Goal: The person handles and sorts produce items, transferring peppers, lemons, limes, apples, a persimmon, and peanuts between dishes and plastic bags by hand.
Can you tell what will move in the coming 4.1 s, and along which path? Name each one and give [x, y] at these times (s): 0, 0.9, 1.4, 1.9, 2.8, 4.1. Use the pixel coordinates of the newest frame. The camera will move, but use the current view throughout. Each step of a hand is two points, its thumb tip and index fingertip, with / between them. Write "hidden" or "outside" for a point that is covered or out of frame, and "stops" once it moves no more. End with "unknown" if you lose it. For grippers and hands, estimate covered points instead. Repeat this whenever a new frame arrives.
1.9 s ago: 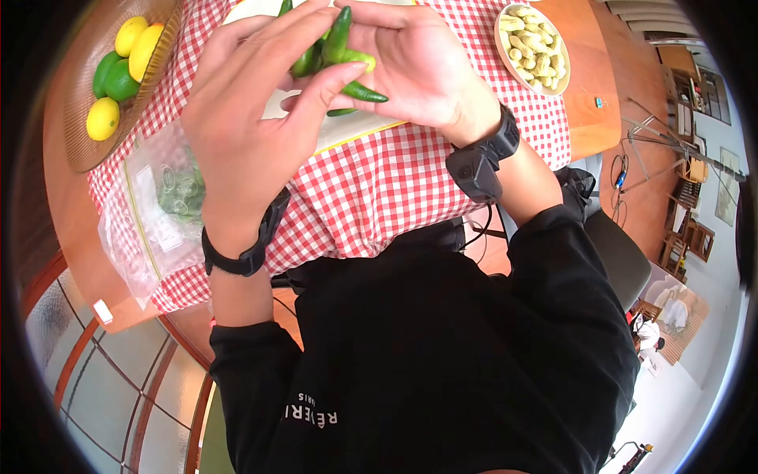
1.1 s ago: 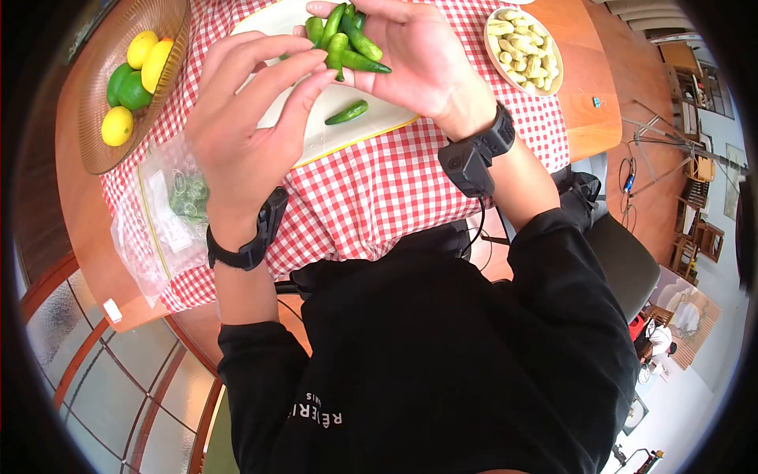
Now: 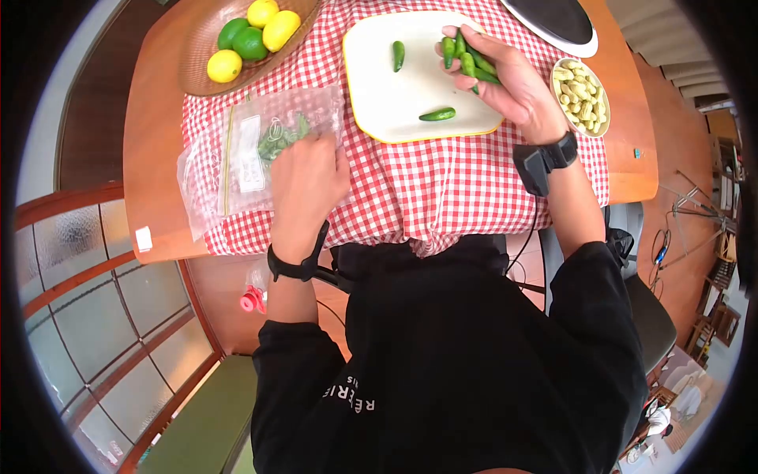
bunch of small green peppers: [468, 59] [285, 127] [290, 114] [314, 118] [297, 120] [317, 112]
clear plastic zip bag: [278, 142] [253, 129] [251, 127] [261, 130] [270, 124] [288, 125]
left hand: [342, 148]/[324, 157] [267, 140]/[264, 151] [275, 140]/[274, 153] [274, 149]/[271, 165] [283, 134]/[284, 149] [318, 136]/[312, 151]
right hand: [468, 29]/[441, 36] [258, 105]/[243, 115] [278, 106]/[295, 110] [282, 101]/[272, 109] [303, 129]/[283, 118] [447, 111]/[432, 100]

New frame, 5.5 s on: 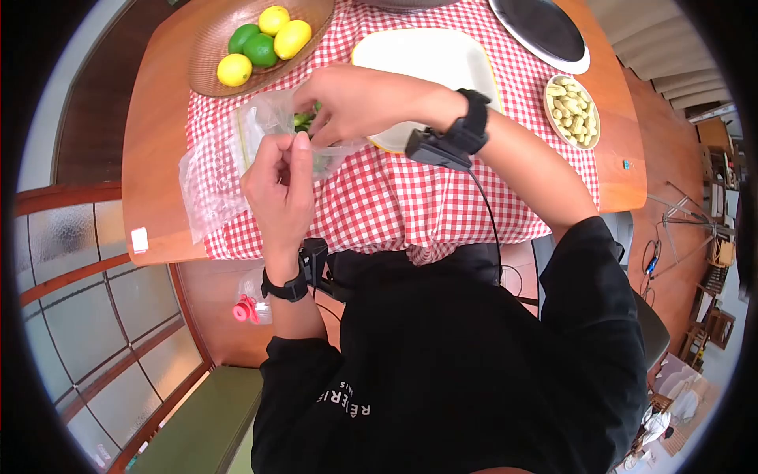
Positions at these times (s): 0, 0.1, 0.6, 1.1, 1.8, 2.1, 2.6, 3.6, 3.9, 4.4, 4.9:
bunch of small green peppers: [303, 122] [304, 126] [279, 136] [287, 138] [332, 36] [484, 72] [597, 56] [555, 24] [554, 25] [545, 27] [545, 33]
clear plastic zip bag: [284, 130] [291, 134] [271, 151] [273, 122] [307, 31] [445, 30] [575, 17] outside outside outside outside
left hand: [302, 138]/[302, 151] [280, 140]/[285, 149] [212, 141]/[227, 148] [311, 157]/[260, 110] outside outside [316, 71]/[322, 60] [269, 78]/[282, 72] stops
right hand: [317, 135]/[314, 122] [312, 129]/[310, 118] [316, 127]/[330, 116] [282, 60]/[292, 96] [417, 26]/[376, 50] [514, 20]/[442, 17] [623, 35]/[594, 20] outside outside outside outside

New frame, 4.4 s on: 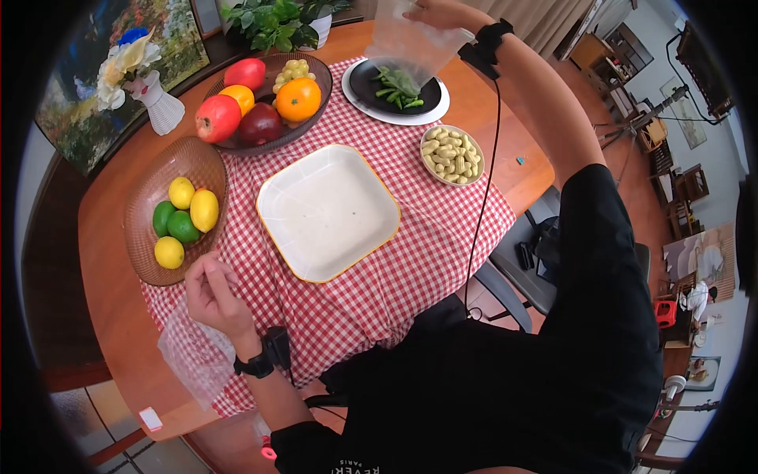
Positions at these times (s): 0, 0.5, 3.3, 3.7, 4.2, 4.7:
clear plastic zip bag: [411, 45] [424, 34] [237, 329] stops
left hand: [207, 263]/[214, 253] [208, 262]/[213, 253] [469, 337]/[472, 330] [482, 338]/[481, 330] [484, 340]/[483, 336] [500, 335]/[502, 329]
right hand: [406, 18]/[415, 18] [436, 10]/[443, 17] [377, 135]/[357, 137] [370, 122]/[351, 126] [357, 125]/[342, 132] [356, 122]/[337, 124]

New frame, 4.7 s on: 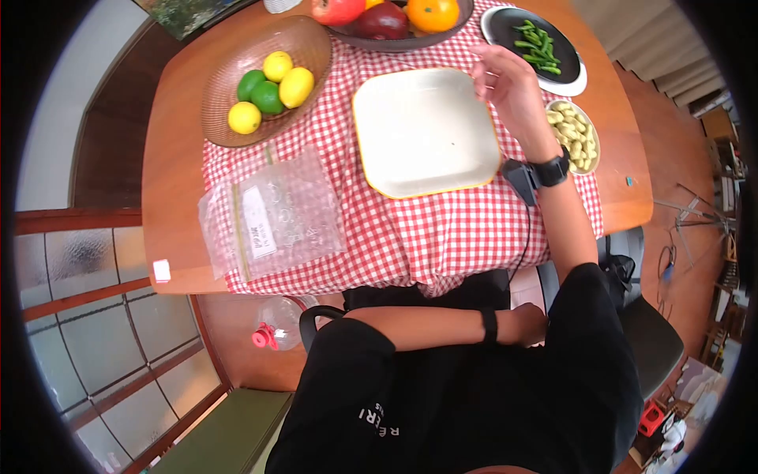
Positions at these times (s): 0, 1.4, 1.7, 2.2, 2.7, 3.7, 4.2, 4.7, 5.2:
green lime: [269, 97] [316, 80] [434, 118] [435, 108] [442, 113] [442, 114] [450, 112] [449, 115] [452, 105]
yellow lemon: [244, 117] [279, 108] [332, 121] [404, 144] [414, 141] [405, 127] [415, 139] [401, 135] [419, 151]
left hand: [527, 340]/[533, 335] [333, 101]/[327, 53] [431, 138]/[437, 94] [400, 158]/[403, 118] [404, 149]/[404, 120] [404, 155]/[412, 119] [410, 156]/[413, 119] [401, 143]/[407, 117] [421, 158]/[416, 125]
right hand: [490, 54]/[469, 48] [494, 99]/[483, 85] [455, 123]/[446, 92] [467, 124]/[454, 96] [460, 121]/[451, 94] [453, 133]/[442, 94] [458, 114]/[458, 90] [466, 115]/[460, 96] [456, 124]/[453, 100]

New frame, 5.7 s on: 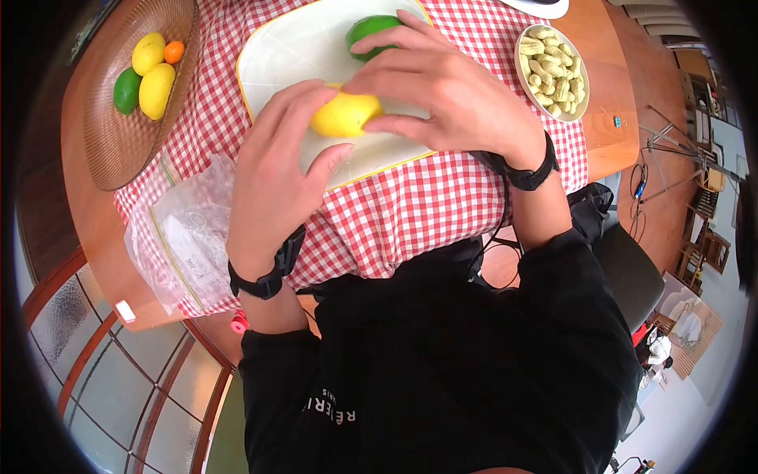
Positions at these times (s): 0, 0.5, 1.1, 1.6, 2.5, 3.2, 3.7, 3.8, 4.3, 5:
yellow lemon: [346, 111] [350, 104] [375, 98] [388, 95] [373, 104] [368, 96] stops
left hand: [341, 145]/[333, 91] [335, 129]/[318, 93] [335, 137]/[329, 104] [328, 126]/[321, 113] [321, 124]/[318, 89] [114, 93]/[116, 76] [145, 129]/[156, 92] [151, 142]/[161, 103] [176, 113]/[172, 90] [216, 95]/[219, 76]
right hand: [378, 126]/[356, 92] [377, 118]/[341, 82] [384, 97]/[372, 65] [408, 66]/[386, 57] [382, 117]/[366, 73] [385, 94]/[375, 54] [449, 40]/outside [511, 34]/[494, 2] [516, 27]/[507, 12] [485, 25]/[471, 17]

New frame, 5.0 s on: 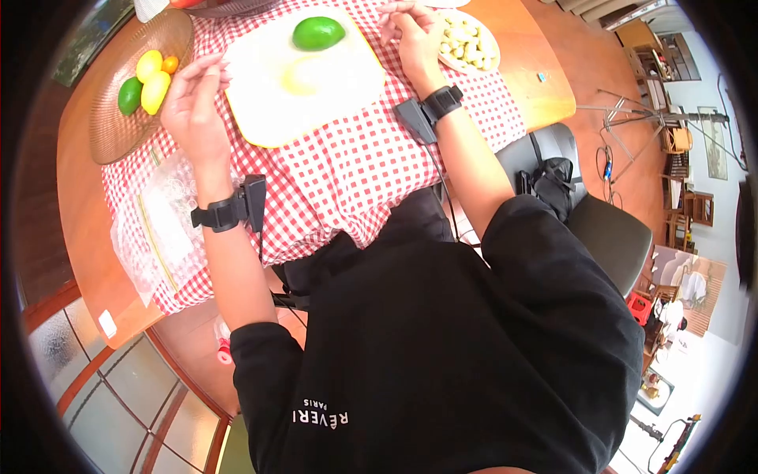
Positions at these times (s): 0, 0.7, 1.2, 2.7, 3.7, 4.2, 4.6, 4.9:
yellow lemon: [313, 76] [310, 63] [292, 74] [298, 81] [298, 80] [299, 99] [309, 97] [308, 86]
left hand: [209, 68]/[212, 57] [309, 85]/[303, 45] [287, 93]/[286, 53] [296, 84]/[285, 60] [298, 81]/[295, 55] [287, 70]/[281, 63] [306, 83]/[299, 66] [309, 92]/[299, 66]
right hand: [392, 14]/[381, 11] [299, 40]/[296, 36] [319, 68]/[304, 52] [314, 74]/[304, 56] [315, 77]/[307, 60] [316, 72]/[303, 59] [314, 89]/[296, 57] [319, 95]/[290, 60]

